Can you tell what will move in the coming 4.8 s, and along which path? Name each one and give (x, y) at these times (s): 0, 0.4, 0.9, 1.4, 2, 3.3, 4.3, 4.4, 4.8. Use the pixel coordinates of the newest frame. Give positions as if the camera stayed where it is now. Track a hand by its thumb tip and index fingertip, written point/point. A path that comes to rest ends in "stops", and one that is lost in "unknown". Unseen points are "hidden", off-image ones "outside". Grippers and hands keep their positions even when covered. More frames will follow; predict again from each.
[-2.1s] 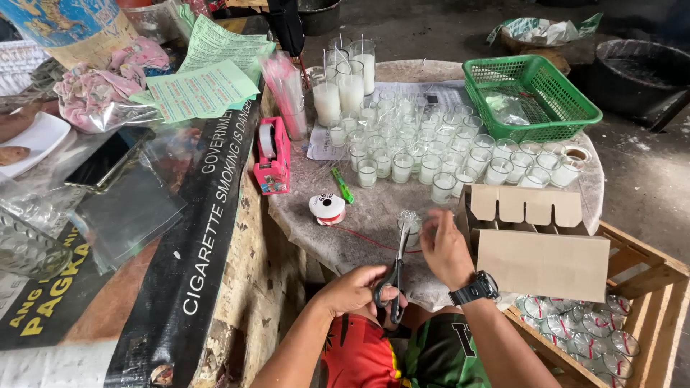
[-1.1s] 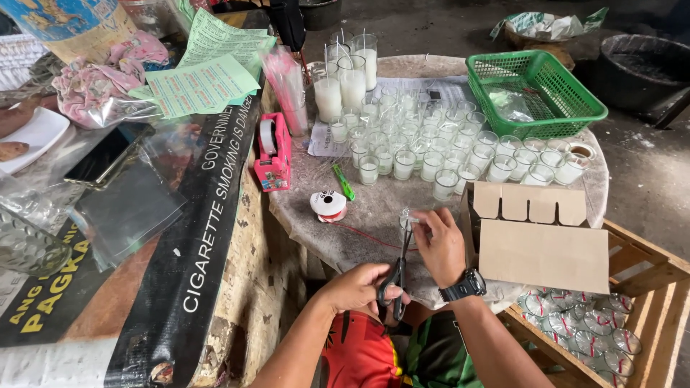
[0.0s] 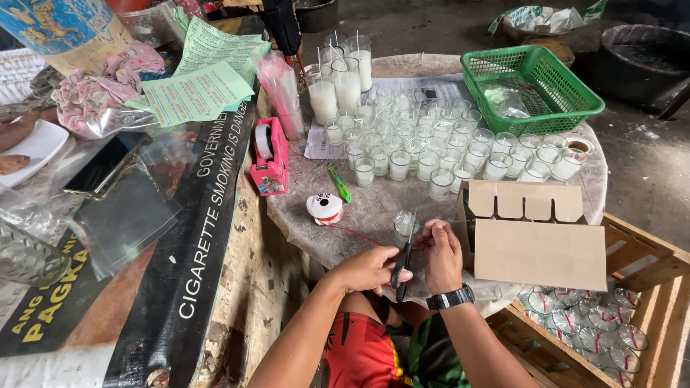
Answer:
black-handled scissors: (405, 257) (381, 231) (357, 215) (347, 221) stops
short piece of red ribbon: (416, 244) (419, 244) (423, 245) (412, 245) (384, 198) (398, 213) (410, 224) (406, 224) (399, 222)
left hand: (411, 277)/(404, 274) (392, 252)/(382, 243) (352, 230)/(349, 220) (401, 249)/(397, 245) (386, 197)/(383, 196) (388, 215)/(390, 209) (403, 234)/(401, 231) (400, 230)/(399, 228) (393, 218)/(394, 222)
right hand: (440, 225)/(429, 228) (425, 235)/(431, 218) (413, 232)/(424, 210) (417, 250)/(420, 246) (407, 225)/(413, 205) (410, 209)/(409, 214) (427, 217)/(420, 223) (421, 216)/(415, 206) (413, 222)/(404, 215)

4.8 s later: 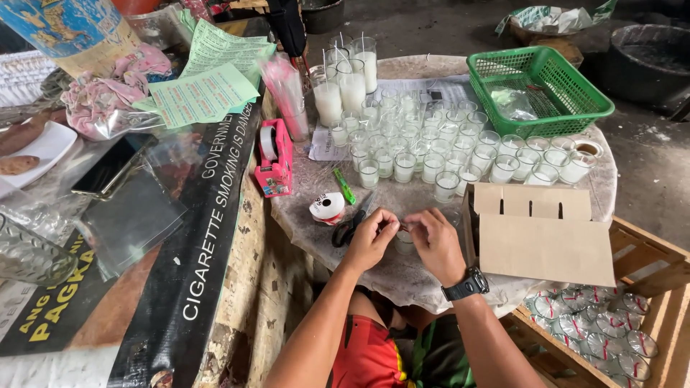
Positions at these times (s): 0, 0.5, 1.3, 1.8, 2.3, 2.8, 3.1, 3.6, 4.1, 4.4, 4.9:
small glass candle in clear wrap: (404, 237) (404, 237) (404, 237) (404, 237) (404, 237) (404, 237) (404, 237) (404, 237) (391, 231) (400, 232) (407, 233)
short piece of red ribbon: (402, 226) (401, 223) (403, 221) (399, 227) (399, 227) (396, 233) (391, 234) (395, 239) (400, 228) stops
left hand: (396, 222)/(397, 226) (400, 219)/(394, 216) (398, 223)/(401, 221) (393, 225)/(395, 225) (394, 227)/(395, 227) (386, 249)/(387, 248) (384, 250)/(385, 250) (393, 251)/(383, 259) (371, 241)/(370, 232) (349, 241)/(343, 227) (354, 241)/(354, 221)
right hand: (416, 226)/(408, 219) (410, 227)/(410, 227) (420, 224)/(414, 224) (412, 220)/(407, 225) (404, 227)/(404, 228) (403, 223)/(402, 223) (395, 222)/(395, 218) (389, 222)/(392, 221) (387, 230)/(399, 209) (396, 240)/(409, 203) (407, 244)/(423, 229)

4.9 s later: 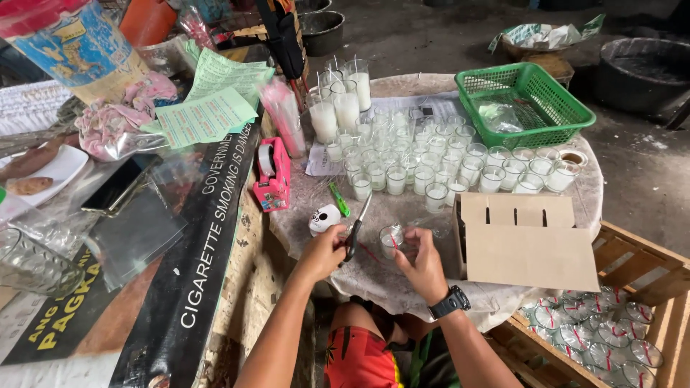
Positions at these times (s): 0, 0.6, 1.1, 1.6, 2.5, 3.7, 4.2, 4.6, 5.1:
black-handled scissors: (356, 227) (373, 290) (389, 268) (389, 266) (359, 252) (375, 235) (354, 228) (351, 233) (347, 239)
small glass candle in clear wrap: (392, 240) (391, 238) (389, 243) (389, 243) (389, 243) (389, 243) (389, 243) (396, 237) (575, 205)
short piece of red ribbon: (394, 240) (395, 238) (397, 239) (393, 238) (389, 240) hidden hidden hidden (602, 206)
left hand: (345, 250)/(345, 230) (374, 312)/(383, 304) (390, 279)/(398, 287) (402, 285)/(401, 280) (336, 272)/(344, 251) (354, 240)/(358, 241) (338, 234)/(339, 236) (376, 255)/(381, 219) (465, 212)/(464, 189)
right hand: (395, 251)/(410, 237) (406, 243)/(406, 245) (408, 241)/(406, 244) (409, 243)/(407, 241) (385, 245)/(382, 237) (396, 227)/(392, 227) (385, 257)/(396, 218) (390, 248)/(402, 220) (570, 216)/(603, 186)

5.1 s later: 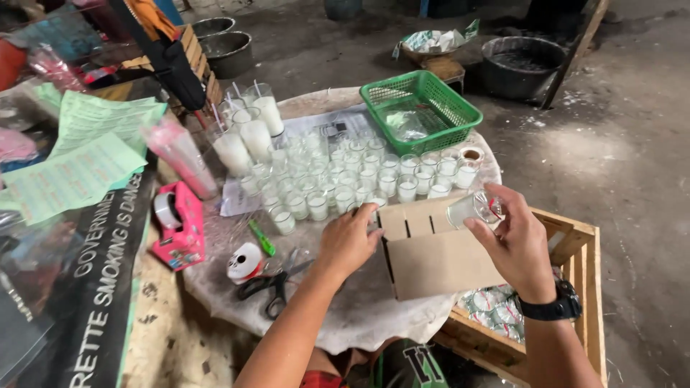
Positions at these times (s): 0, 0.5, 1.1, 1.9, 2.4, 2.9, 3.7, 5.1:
small glass candle in clear wrap: (472, 210) (485, 184) (464, 205) (464, 214) hidden hidden hidden hidden
cardboard box with dividers: (439, 246) (436, 226) (435, 228) (439, 239) (440, 239) (439, 254) (437, 259) (440, 260)
short piece of red ribbon: (495, 206) (501, 183) (466, 199) hidden hidden hidden hidden hidden
left hand: (380, 233)/(376, 209) (365, 186)/(372, 172) (378, 198)/(379, 181) (386, 206)/(385, 193) (386, 206)/(387, 195) (396, 227)/(383, 198) (422, 233)/(418, 195) (419, 222)/(419, 210)
right hand: (470, 223)/(491, 189) (483, 199)/(491, 165) (464, 216)/(456, 192) (463, 221)/(474, 208) (488, 239)/(475, 226) (483, 276)/(479, 270) (463, 257)/(447, 246) (468, 255)/(452, 235)

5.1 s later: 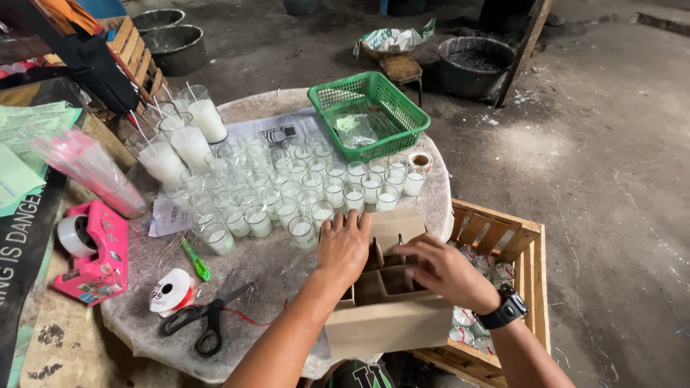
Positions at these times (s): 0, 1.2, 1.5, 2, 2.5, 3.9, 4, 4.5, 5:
left hand: (364, 239)/(364, 226) (338, 254)/(343, 231) (336, 253)/(349, 233) (367, 251)/(361, 247) (375, 232)/(368, 242) (365, 251)/(364, 229) (365, 241)/(362, 233) (369, 237)/(366, 235) (368, 261)/(362, 236)
right hand: (414, 274)/(397, 253) (412, 246)/(396, 207) (415, 248)/(394, 206) (410, 247)/(390, 208) (414, 250)/(394, 213) (416, 237)/(410, 222) (415, 235)/(411, 223) (421, 240)/(411, 222) (420, 244)/(404, 215)

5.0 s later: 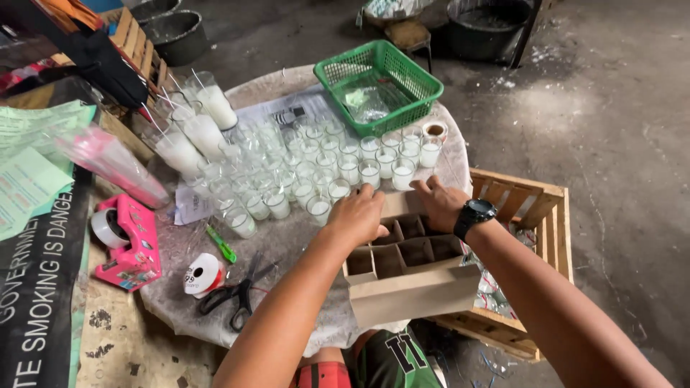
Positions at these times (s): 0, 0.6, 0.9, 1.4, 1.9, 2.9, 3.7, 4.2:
cardboard box with dividers: (405, 255) (409, 238) stops
small glass candle: (319, 210) (319, 210) (319, 210) (304, 224) (298, 266) stops
clear plastic wrapper: hidden hidden hidden hidden hidden (121, 203) (227, 333) (275, 253)
left hand: (384, 234)/(376, 210) (358, 267)/(346, 231) (313, 260)/(311, 249) (307, 230)/(284, 220) (171, 256)/(173, 256) (113, 213)/(110, 221) (247, 327)/(257, 320) (258, 268)/(262, 261)
right hand: (435, 214)/(418, 186) (437, 209)/(434, 180) (440, 189)/(436, 165) (342, 358)/(318, 352) (281, 312)/(286, 270) (283, 309)/(286, 272) (232, 319)/(220, 325) (296, 257)/(292, 238)

